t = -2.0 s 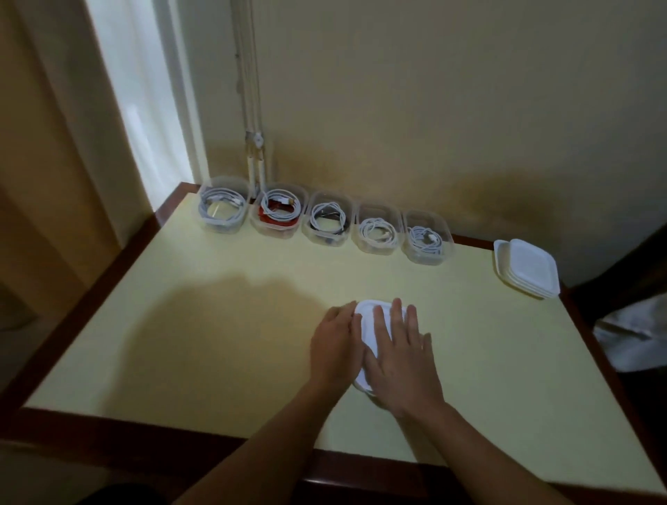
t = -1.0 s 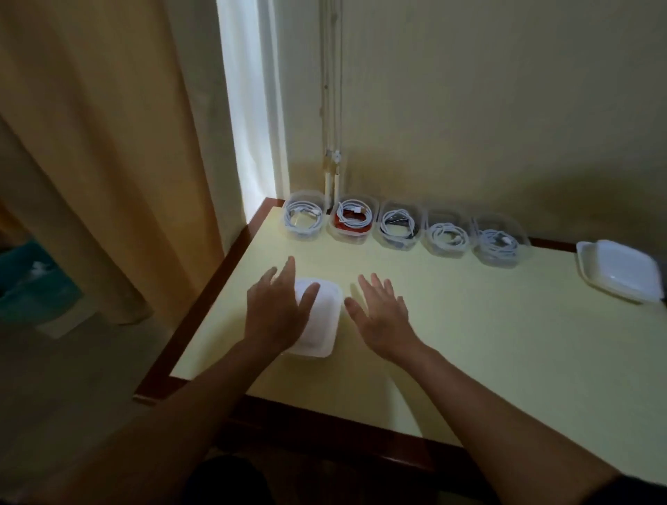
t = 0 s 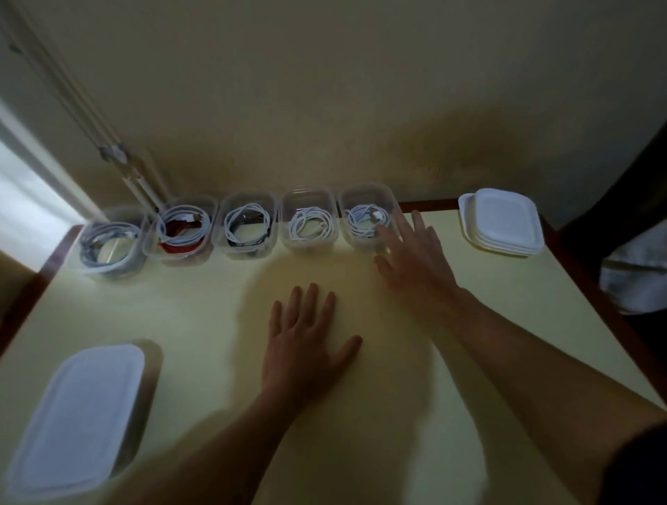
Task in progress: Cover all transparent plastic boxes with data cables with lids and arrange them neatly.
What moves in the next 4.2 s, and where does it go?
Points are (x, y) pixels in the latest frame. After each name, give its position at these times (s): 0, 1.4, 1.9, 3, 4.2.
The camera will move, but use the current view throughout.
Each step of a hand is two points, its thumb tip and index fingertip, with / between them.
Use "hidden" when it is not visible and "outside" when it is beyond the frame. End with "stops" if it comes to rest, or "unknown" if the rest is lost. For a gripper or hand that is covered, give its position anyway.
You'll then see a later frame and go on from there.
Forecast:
clear box with grey-white cable: (368, 217) (370, 316) (370, 316) (349, 325) (360, 330)
white plastic lid: (508, 218) (507, 214) (506, 216) (377, 297) (363, 315)
left hand: (356, 335)/(331, 287) (363, 343)/(326, 276) (361, 342)/(326, 276) (356, 342)/(323, 280) (334, 323)/(329, 281)
right hand: (381, 257)/(382, 223) (507, 255)/(503, 235) (517, 246)/(503, 233) (367, 349)/(376, 341) (346, 333)/(351, 273)

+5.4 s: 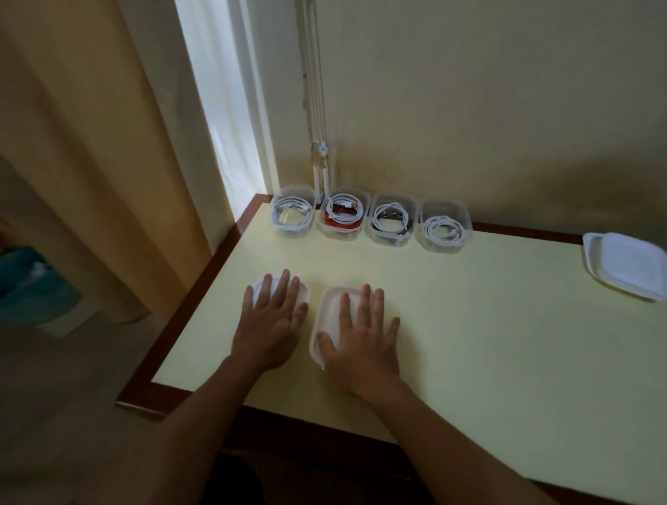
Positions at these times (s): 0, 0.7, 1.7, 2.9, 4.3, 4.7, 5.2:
clear box with white cable: (444, 227) (444, 227) (444, 227) (444, 227) (444, 227) (444, 227) (461, 304)
white plastic lid: (633, 263) (633, 263) (633, 263) (640, 259) (493, 290) (473, 288) (470, 288)
left hand: (303, 304)/(296, 275) (348, 295)/(324, 268) (457, 317)/(434, 284) (462, 311)/(448, 275) (461, 311)/(446, 274) (466, 316)/(444, 274) (461, 311)/(445, 274)
right hand: (322, 331)/(347, 292) (359, 318)/(373, 284) (460, 267)/(459, 235) (636, 296)/(634, 278) (486, 286)/(490, 290) (453, 287)/(460, 263) (457, 283)/(455, 257)

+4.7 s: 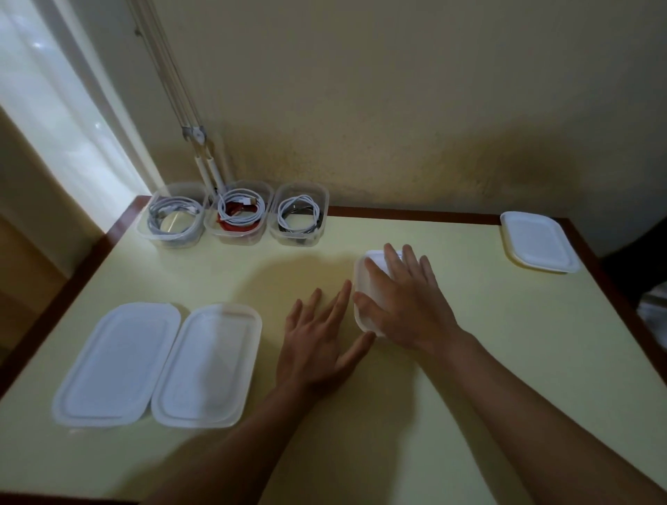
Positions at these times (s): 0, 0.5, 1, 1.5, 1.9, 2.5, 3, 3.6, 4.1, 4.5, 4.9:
clear box with white cable: (379, 302) (379, 305) (380, 307) (376, 351) (334, 331) (139, 368) (136, 371) (116, 364) stops
clear box with black and white cables: (298, 214) (298, 214) (298, 214) (298, 214) (298, 214) (298, 214) (298, 214) (298, 214) (305, 221) (371, 271) (409, 295)
white plastic lid: (384, 291) (378, 291) (381, 294) (375, 343) (328, 321) (131, 345) (131, 344) (109, 348) stops
left hand: (369, 330)/(347, 279) (364, 324)/(348, 279) (367, 328)/(348, 279) (345, 359)/(337, 306) (280, 329)/(278, 278) (46, 355)/(62, 317) (78, 345)/(84, 310) (274, 323)/(264, 287) (265, 323)/(267, 296) (325, 313)/(309, 267) (436, 329)/(383, 267)
right hand: (358, 293)/(371, 262) (357, 290)/(364, 255) (356, 298)/(363, 259) (393, 342)/(405, 310) (335, 324)/(362, 283) (86, 372)/(140, 316) (71, 363)/(152, 293) (315, 273)/(314, 244) (313, 244)/(311, 238) (398, 300)/(392, 301) (479, 317)/(468, 301)

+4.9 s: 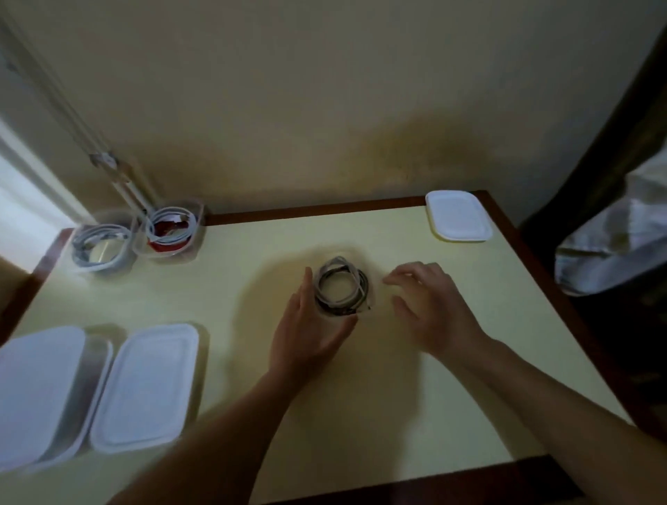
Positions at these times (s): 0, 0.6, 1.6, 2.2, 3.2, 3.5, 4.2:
clear box with black and white cables: (342, 285) (340, 282) (334, 302) (331, 290) (338, 337) (271, 345) (124, 404)
white plastic lid: (459, 214) (454, 213) (341, 271) (336, 278) (338, 323) (267, 327) (110, 385)
left hand: (360, 314)/(308, 264) (356, 316)/(303, 264) (359, 317)/(301, 262) (352, 312)/(307, 263) (312, 328)/(318, 336) (225, 325)/(233, 314) (90, 359)/(93, 313)
right hand: (398, 296)/(389, 283) (457, 239)/(456, 230) (339, 309)/(336, 307) (325, 279)/(340, 244) (325, 332)/(341, 283) (243, 335)/(281, 283) (84, 377)/(135, 329)

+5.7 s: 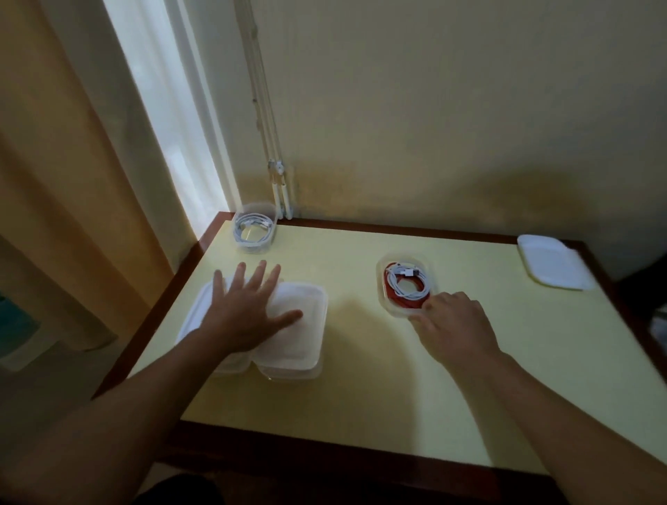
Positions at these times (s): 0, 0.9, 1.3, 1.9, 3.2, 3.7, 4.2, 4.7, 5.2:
clear box with red and white cables: (405, 284) (448, 304) (448, 302) (438, 307) (439, 308) (441, 313) (382, 346) (353, 349) (358, 350)
white plastic lid: (553, 261) (553, 261) (548, 257) (461, 284) (443, 298) (444, 303) (384, 335) (354, 340) (358, 343)
left hand: (301, 312)/(279, 264) (457, 328)/(419, 283) (457, 329)/(418, 282) (459, 330)/(420, 285) (421, 293)/(424, 278) (420, 294)/(410, 273) (337, 275)/(309, 239) (280, 322)/(258, 276) (278, 320)/(257, 274)
right hand: (420, 312)/(432, 321) (543, 289)/(544, 293) (557, 290)/(554, 275) (468, 314)/(463, 311) (430, 306)/(442, 280) (435, 313)/(444, 285) (362, 351)/(377, 312) (353, 325)/(351, 318) (276, 252)/(268, 241)

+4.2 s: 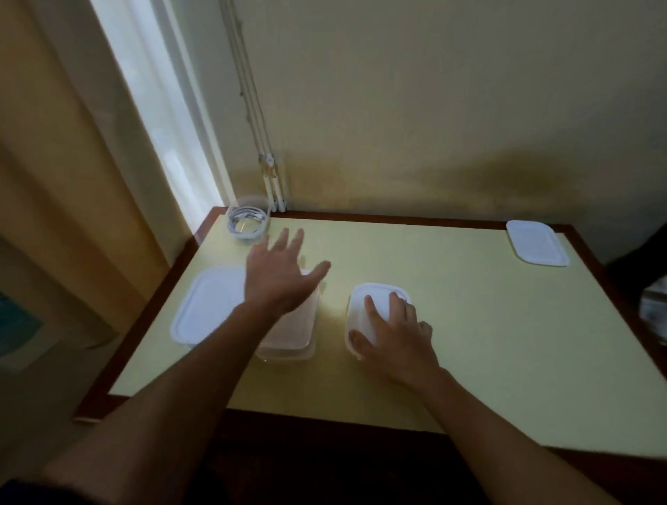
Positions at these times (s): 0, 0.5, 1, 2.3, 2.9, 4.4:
clear box with red and white cables: (375, 329) (347, 331) stops
clear box with thick white cable: (248, 219) (248, 219) (248, 219) (460, 287) (482, 301) (474, 300)
white plastic lid: (377, 318) (347, 323) stops
white plastic lid: (537, 243) (537, 243) (537, 243) (537, 243) (537, 243) (468, 300)
left hand: (329, 258)/(301, 225) (274, 305)/(253, 263) (272, 303)/(251, 261) (393, 286)/(373, 248) (503, 323)/(454, 270) (496, 321)/(463, 277)
right hand: (355, 332)/(370, 296) (345, 306)/(344, 301) (271, 241)/(263, 231) (485, 318)/(485, 319) (545, 285)/(538, 270) (465, 287)/(467, 270)

